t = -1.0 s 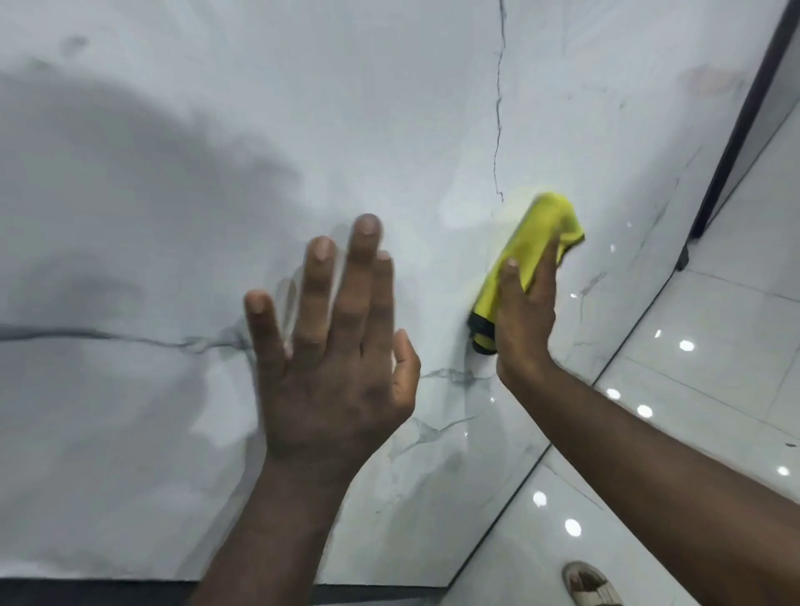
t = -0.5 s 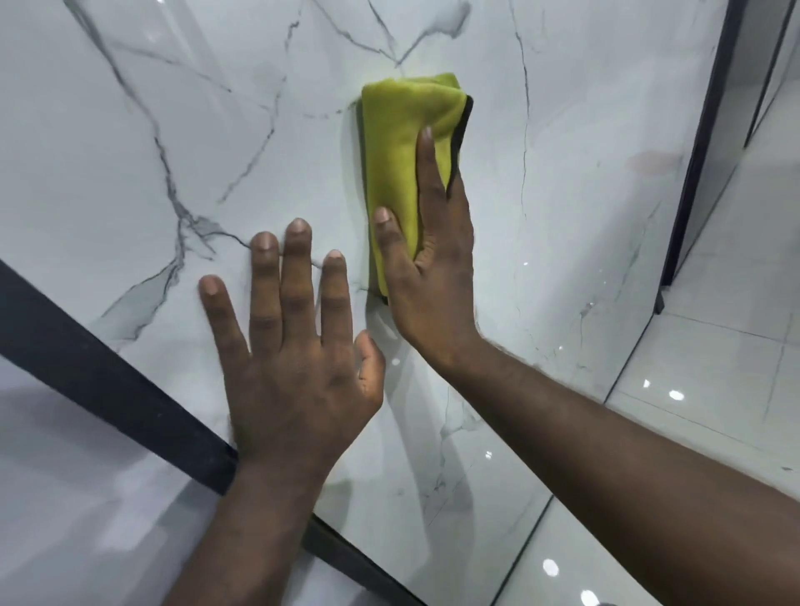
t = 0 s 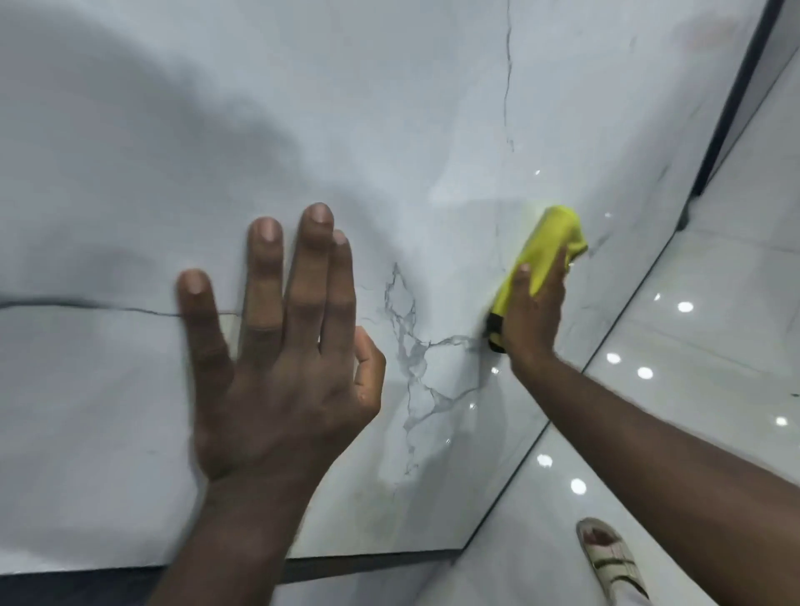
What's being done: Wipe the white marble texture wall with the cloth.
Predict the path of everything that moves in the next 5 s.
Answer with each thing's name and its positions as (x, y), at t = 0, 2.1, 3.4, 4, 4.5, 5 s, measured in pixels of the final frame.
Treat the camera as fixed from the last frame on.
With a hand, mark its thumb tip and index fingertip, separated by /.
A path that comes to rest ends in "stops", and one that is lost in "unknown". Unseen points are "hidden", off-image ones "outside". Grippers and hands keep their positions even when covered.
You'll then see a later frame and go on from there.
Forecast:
yellow cloth with black trim: (535, 269) (457, 347) (477, 361) (161, 414) (341, 433) (383, 481)
left hand: (337, 329)/(313, 241) (188, 407)/(20, 355) (71, 517)/outside outside (163, 583)/(86, 561) (167, 585)/(123, 550)
right hand: (528, 273)/(565, 259) (437, 337)/(497, 307) (463, 370)/(505, 353) (110, 508)/(143, 409) (324, 474)/(362, 411) (353, 499)/(410, 447)

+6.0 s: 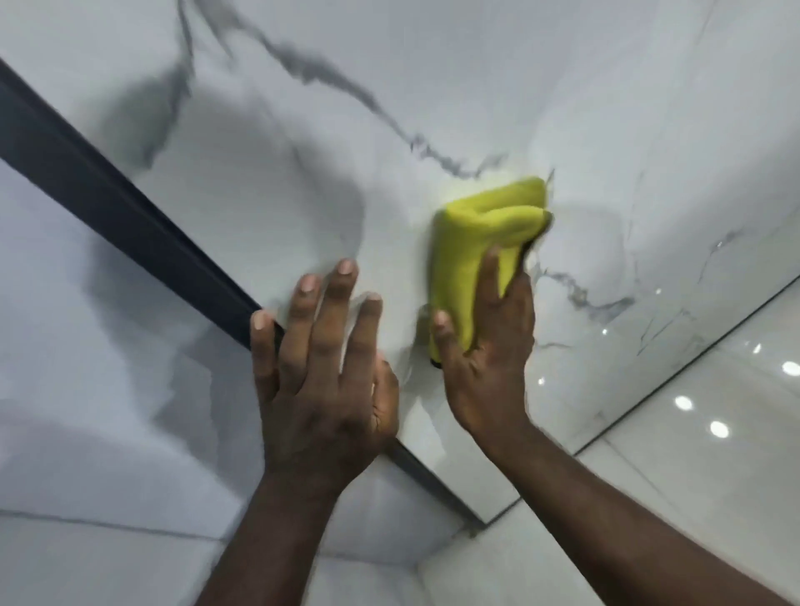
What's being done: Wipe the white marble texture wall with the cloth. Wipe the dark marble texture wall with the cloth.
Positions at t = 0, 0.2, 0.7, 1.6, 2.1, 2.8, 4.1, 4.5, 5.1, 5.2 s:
yellow cloth with black trim: (481, 260) (504, 148) (574, 322) (695, 276) outside hidden outside outside outside outside
left hand: (357, 341)/(349, 293) (373, 288)/(351, 223) (525, 253)/(539, 198) (585, 264)/(579, 233) outside outside outside outside outside outside
right hand: (436, 310)/(481, 246) (511, 211)/(554, 138) (547, 338)/(594, 309) (712, 274)/(736, 229) outside unknown

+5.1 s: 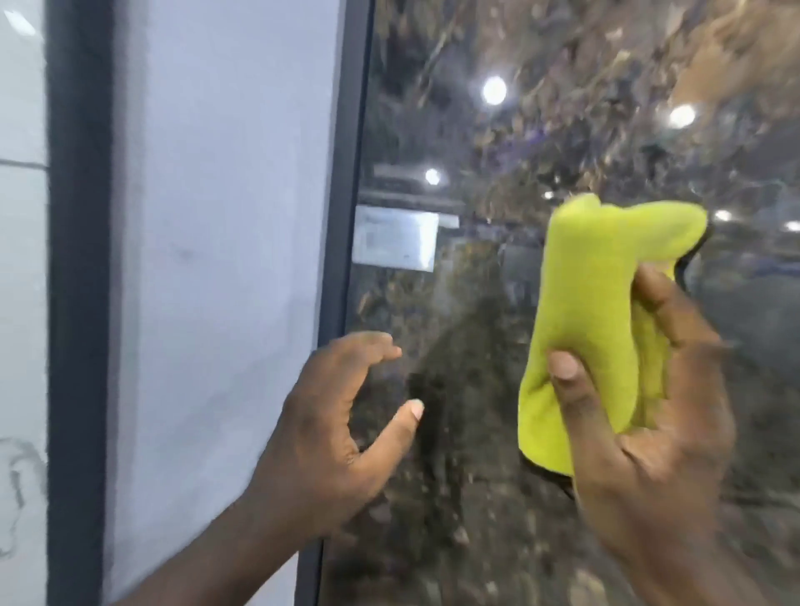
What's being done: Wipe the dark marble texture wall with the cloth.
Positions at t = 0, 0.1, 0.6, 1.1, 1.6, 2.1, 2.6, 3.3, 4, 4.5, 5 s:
yellow cloth with black trim: (598, 327) (570, 260) (447, 235) (488, 304) (584, 306) (554, 383) (581, 360) outside (723, 357) outside outside
left hand: (411, 408)/(400, 358) (391, 346)/(376, 304) (307, 265)/(288, 230) (430, 233)/(428, 180) (457, 289)/(458, 209) (460, 299)/(463, 207) (462, 301)/(464, 211) (620, 309)/(620, 234) (619, 314)/(618, 240) (729, 320)/(720, 247) outside
right hand: (560, 367)/(639, 283) (506, 302)/(573, 213) (408, 285)/(400, 223) (479, 338)/(468, 288) (572, 322)/(604, 273) (542, 384)/(549, 333) (560, 368)/(573, 317) (761, 317)/outside (705, 394)/(684, 361) (799, 377)/(796, 340) outside

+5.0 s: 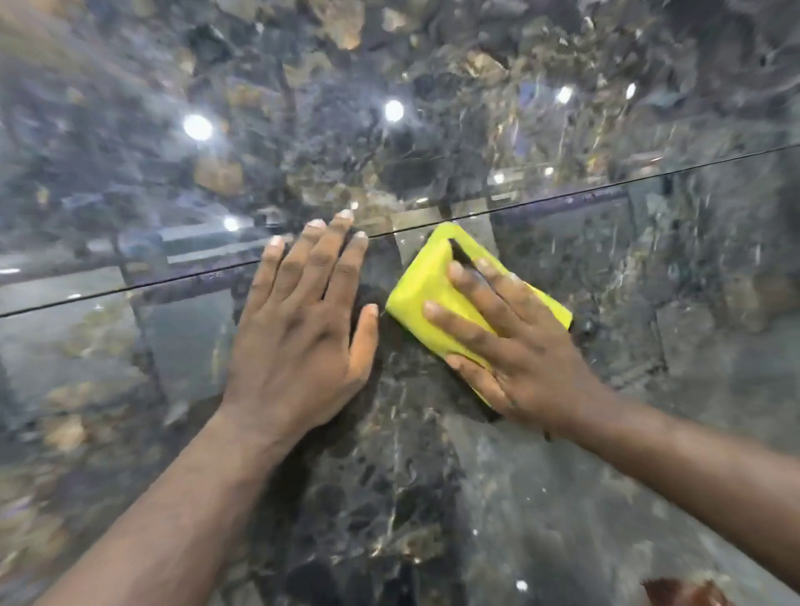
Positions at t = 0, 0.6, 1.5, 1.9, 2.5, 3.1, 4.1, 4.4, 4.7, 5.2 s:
yellow cloth with black trim: (469, 310) (552, 262) (639, 266) (681, 253) (729, 205) outside outside outside outside outside
left hand: (366, 307)/(341, 235) (390, 325)/(344, 241) (616, 226)/(581, 171) (613, 256)/(581, 194) (618, 257)/(586, 194) (690, 223)/(660, 171) (774, 216)/(752, 164) stops
right hand: (450, 348)/(431, 302) (546, 290)/(531, 249) (652, 279)/(634, 252) (690, 275)/(674, 252) (738, 224)/(748, 184) (767, 193)/(788, 154) outside outside outside outside

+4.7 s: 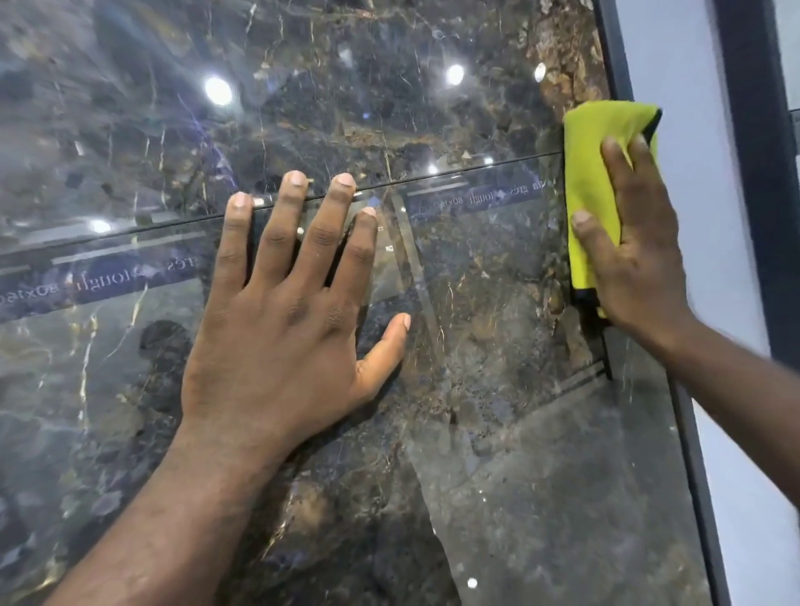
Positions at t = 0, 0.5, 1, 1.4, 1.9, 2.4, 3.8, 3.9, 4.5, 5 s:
yellow cloth with black trim: (605, 202) (620, 258) (580, 284) (567, 271) (368, 386) (142, 513) outside outside outside outside
left hand: (392, 312)/(344, 209) (394, 311)/(345, 207) (394, 312)/(343, 209) (388, 309)/(344, 206) (102, 440)/(66, 306) outside outside outside unknown
right hand: (584, 226)/(615, 159) (598, 277)/(635, 214) (548, 335)/(575, 271) (522, 310)/(555, 247) (325, 433)/(331, 346) (129, 569)/(126, 463) outside outside outside outside

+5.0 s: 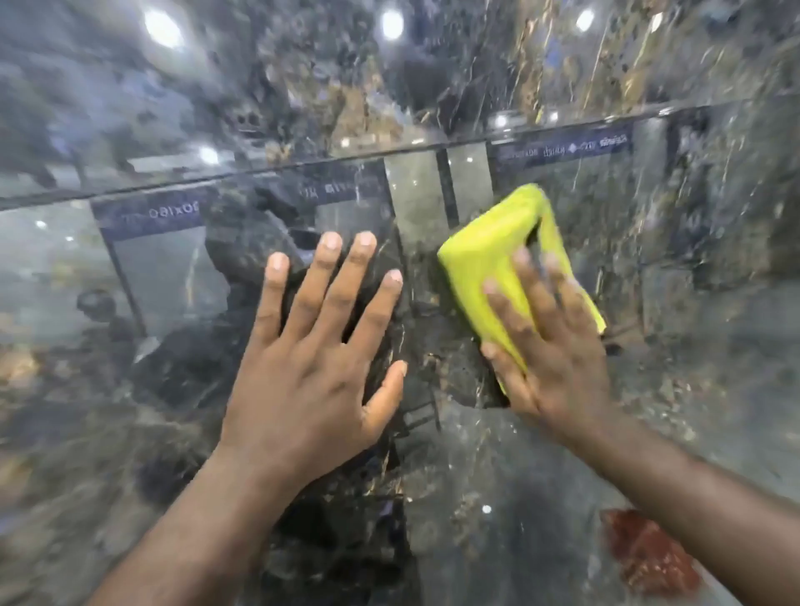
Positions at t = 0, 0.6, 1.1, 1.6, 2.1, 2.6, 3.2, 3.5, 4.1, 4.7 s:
yellow cloth with black trim: (515, 285) (396, 296) (308, 317) (286, 339) outside outside outside outside outside outside
left hand: (382, 360)/(369, 275) outside outside outside outside outside outside outside outside outside
right hand: (497, 335)/(497, 283) (367, 327)/(402, 263) (264, 338)/(322, 271) (238, 365)/(285, 303) outside outside outside outside outside outside

